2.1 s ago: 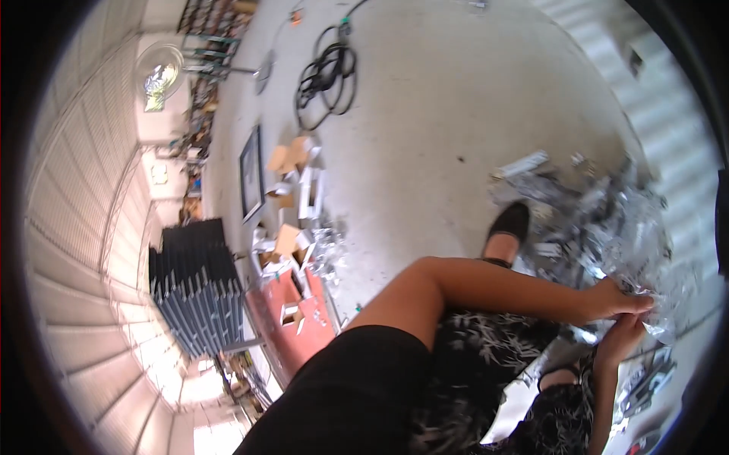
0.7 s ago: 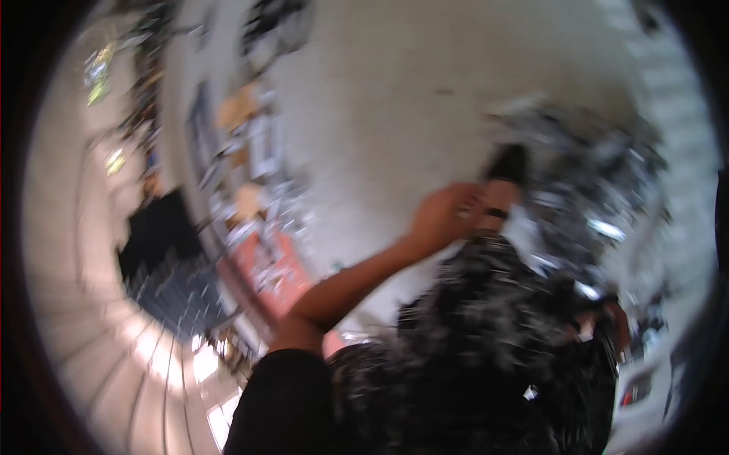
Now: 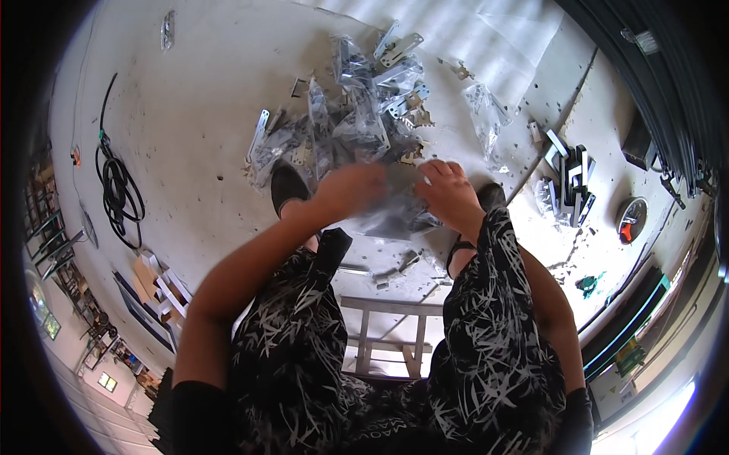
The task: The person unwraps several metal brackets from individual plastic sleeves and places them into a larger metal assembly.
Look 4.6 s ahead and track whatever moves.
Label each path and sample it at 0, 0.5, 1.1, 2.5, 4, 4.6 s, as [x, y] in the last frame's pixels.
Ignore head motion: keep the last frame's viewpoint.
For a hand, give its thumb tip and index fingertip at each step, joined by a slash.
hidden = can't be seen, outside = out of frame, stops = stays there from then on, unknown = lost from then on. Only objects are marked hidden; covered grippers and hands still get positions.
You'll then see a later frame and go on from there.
dark metal handle bracket: [393, 205] [451, 207] [455, 208] [429, 192] [579, 170] hidden
clear plastic sleeve: [396, 191] [419, 173] [425, 195] [380, 173] [394, 267] [394, 267]
dark metal handle bracket: hidden hidden hidden [381, 223] [395, 212] [424, 200]
clear plastic sleeve: hidden hidden hidden [375, 220] [392, 210] [421, 200]
left hand: [383, 199]/[376, 182] [390, 170]/[383, 167] [399, 182]/[404, 182] [348, 119]/[350, 117] [385, 231]/[393, 222] [389, 212]/[392, 189]
right hand: [431, 199]/[425, 185] [463, 221]/[466, 208] [459, 219]/[462, 191] [419, 209]/[428, 168] [577, 175]/[584, 169] [448, 210]/[458, 194]

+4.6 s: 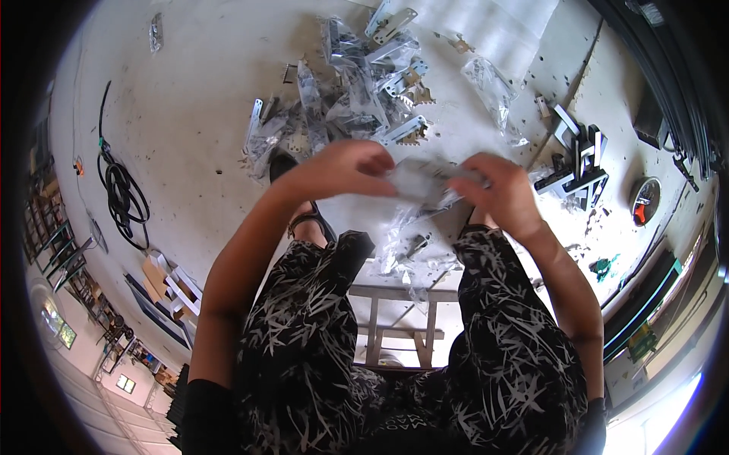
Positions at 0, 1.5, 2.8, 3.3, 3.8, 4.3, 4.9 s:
dark metal handle bracket: [427, 182] [406, 176] [388, 158] [367, 165] [370, 229] [416, 202] [452, 180]
clear plastic sleeve: [424, 182] [412, 167] [388, 161] [370, 173] [382, 228] [471, 254] [480, 65]
left hand: [391, 196]/[394, 172] [388, 169]/[385, 156] [385, 124]/[388, 129] [316, 113]/[317, 113] [286, 127]/[284, 127] [424, 252]/[457, 203] [442, 205]/[446, 190]
right hand: [454, 192]/[464, 174] [446, 170]/[452, 160] [402, 225]/[407, 226] [433, 223]/[458, 233] [523, 305]/[550, 314] [511, 247]/[479, 249] [505, 156]/[513, 143]

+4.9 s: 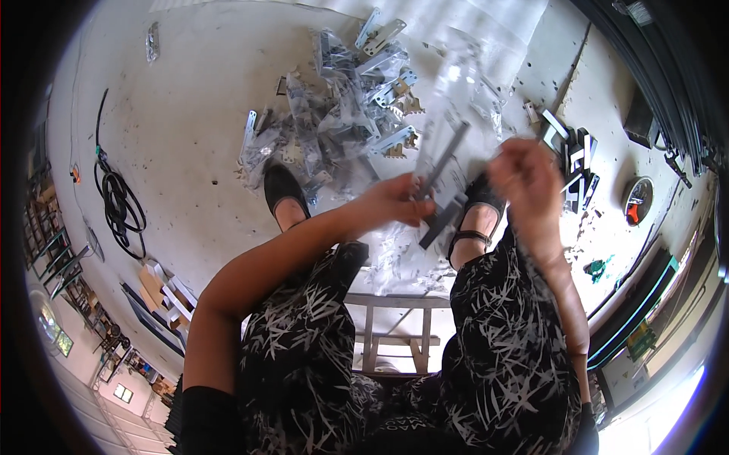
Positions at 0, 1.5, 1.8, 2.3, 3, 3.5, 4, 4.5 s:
dark metal handle bracket: [442, 188] [537, 206] stops
dark metal handle bracket: hidden [438, 205] [408, 216] [405, 184] [403, 172] [365, 197] [361, 199] [338, 150]
clear plastic sleeve: hidden [427, 216] [408, 219] [411, 188] [414, 170] [376, 212] [373, 217] [361, 127]
left hand: [431, 213]/[436, 198] [379, 226]/[378, 219] [388, 200]/[382, 193] [402, 161]/[394, 132] [426, 147]/[427, 148] [361, 118]/[360, 130] [321, 101]/[327, 115] [295, 100]/[297, 108]
right hand: [492, 163]/[499, 149] [455, 210]/[448, 200] [434, 258]/[421, 226] [415, 173]/[414, 161] [438, 158]/[452, 159] [399, 272]/[407, 267] [391, 318]/[409, 309] [410, 215]/[418, 186]

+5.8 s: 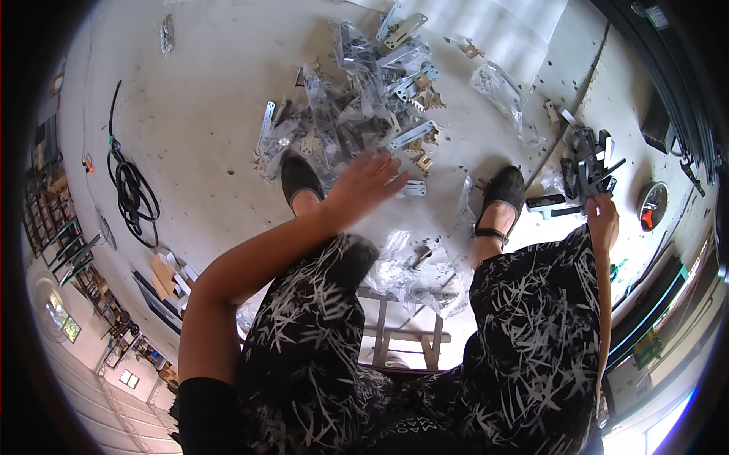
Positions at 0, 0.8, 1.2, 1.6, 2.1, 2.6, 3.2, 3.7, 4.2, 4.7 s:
dark metal handle bracket: hidden [442, 177] [433, 159] [432, 174] [379, 167] [330, 162] [379, 188] [414, 191] [443, 194] [435, 183]
clear plastic sleeve: hidden [432, 143] [431, 156] [438, 172] [410, 177] [370, 189] [373, 183] [412, 190] [447, 197] [432, 186]
left hand: [387, 191]/[399, 179] [408, 132]/[414, 120] [412, 144]/[410, 146] [440, 166]/[441, 160] [402, 143]/[408, 156] [301, 107]/[308, 118] [320, 112]/[322, 123] [446, 173]/[437, 204] [426, 232]/[416, 228] [370, 123]/[374, 162]
right hand: [595, 203]/[599, 198] [424, 209]/[431, 185] [432, 190]/[446, 148] [461, 178]/[470, 175] [420, 217]/[430, 216] [440, 263]/[477, 273] [449, 259]/[470, 264] [402, 202]/[397, 208] [472, 224]/[477, 238] [466, 219]/[472, 231]

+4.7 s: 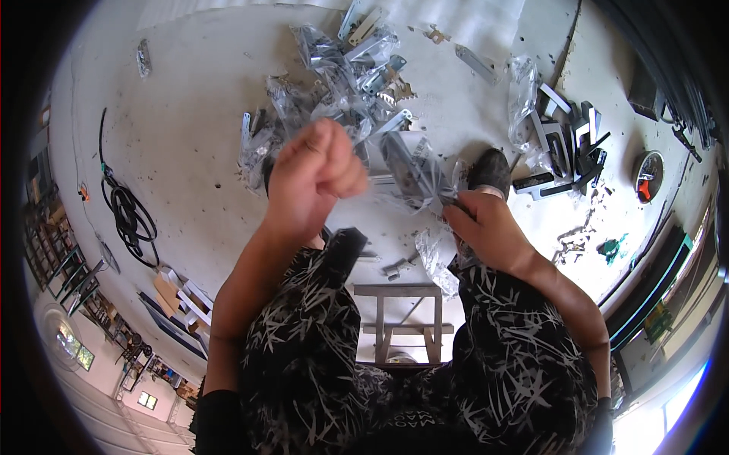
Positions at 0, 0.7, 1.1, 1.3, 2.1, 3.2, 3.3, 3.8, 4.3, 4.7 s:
dark metal handle bracket: [412, 173] [417, 148] [410, 159] [524, 132] [531, 138] stops
clear plastic sleeve: [410, 176] [414, 146] [388, 128] [325, 127] [391, 214] hidden hidden hidden hidden hidden
dark metal handle bracket: hidden hidden hidden hidden hidden [387, 210] [398, 212] [404, 187] [390, 174] [393, 179]
clear plastic sleeve: hidden hidden hidden hidden hidden [398, 186] [412, 179] [408, 181] [391, 157] [400, 167]
left hand: [326, 120]/[335, 158] [396, 171]/[389, 165] [361, 132]/[357, 129] [295, 127]/[290, 127] [351, 192]/[338, 172] [356, 223]/[362, 202] [366, 227]/[376, 201] [386, 175]/[388, 169] [373, 153]/[363, 164] [385, 158]/[384, 155]
right hand: [447, 207]/[457, 219] [435, 182]/[451, 191] [429, 196]/[441, 199] [530, 188]/[515, 194] [656, 187]/[652, 176] [417, 191]/[426, 188] [411, 196]/[421, 193] [407, 200]/[423, 184] [416, 169]/[424, 161] [413, 169]/[420, 167]

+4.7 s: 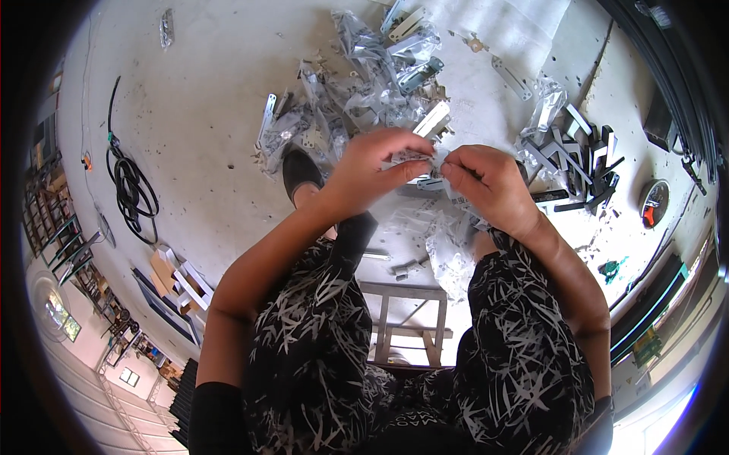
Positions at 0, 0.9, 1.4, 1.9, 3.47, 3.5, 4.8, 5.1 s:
dark metal handle bracket: [427, 180] [327, 111] [426, 160] [442, 221] [510, 137] [520, 131] [585, 160] [585, 160]
clear plastic sleeve: [435, 168] [356, 119] [408, 186] [443, 232] [436, 162] [450, 167] [409, 272] [409, 272]
left hand: [422, 158]/[420, 154] [284, 74]/[291, 78] [405, 139]/[401, 159] [430, 231]/[425, 230] [330, 122]/[342, 120] [350, 143]/[361, 144] [420, 127]/[406, 151] [405, 129]/[400, 145]
right hand: [449, 172]/[455, 171] [458, 299]/[467, 291] [439, 145]/[429, 180] [427, 195]/[419, 204] [542, 173]/[536, 195] [549, 167]/[542, 189] [424, 181]/[441, 150] [448, 152]/[446, 148]

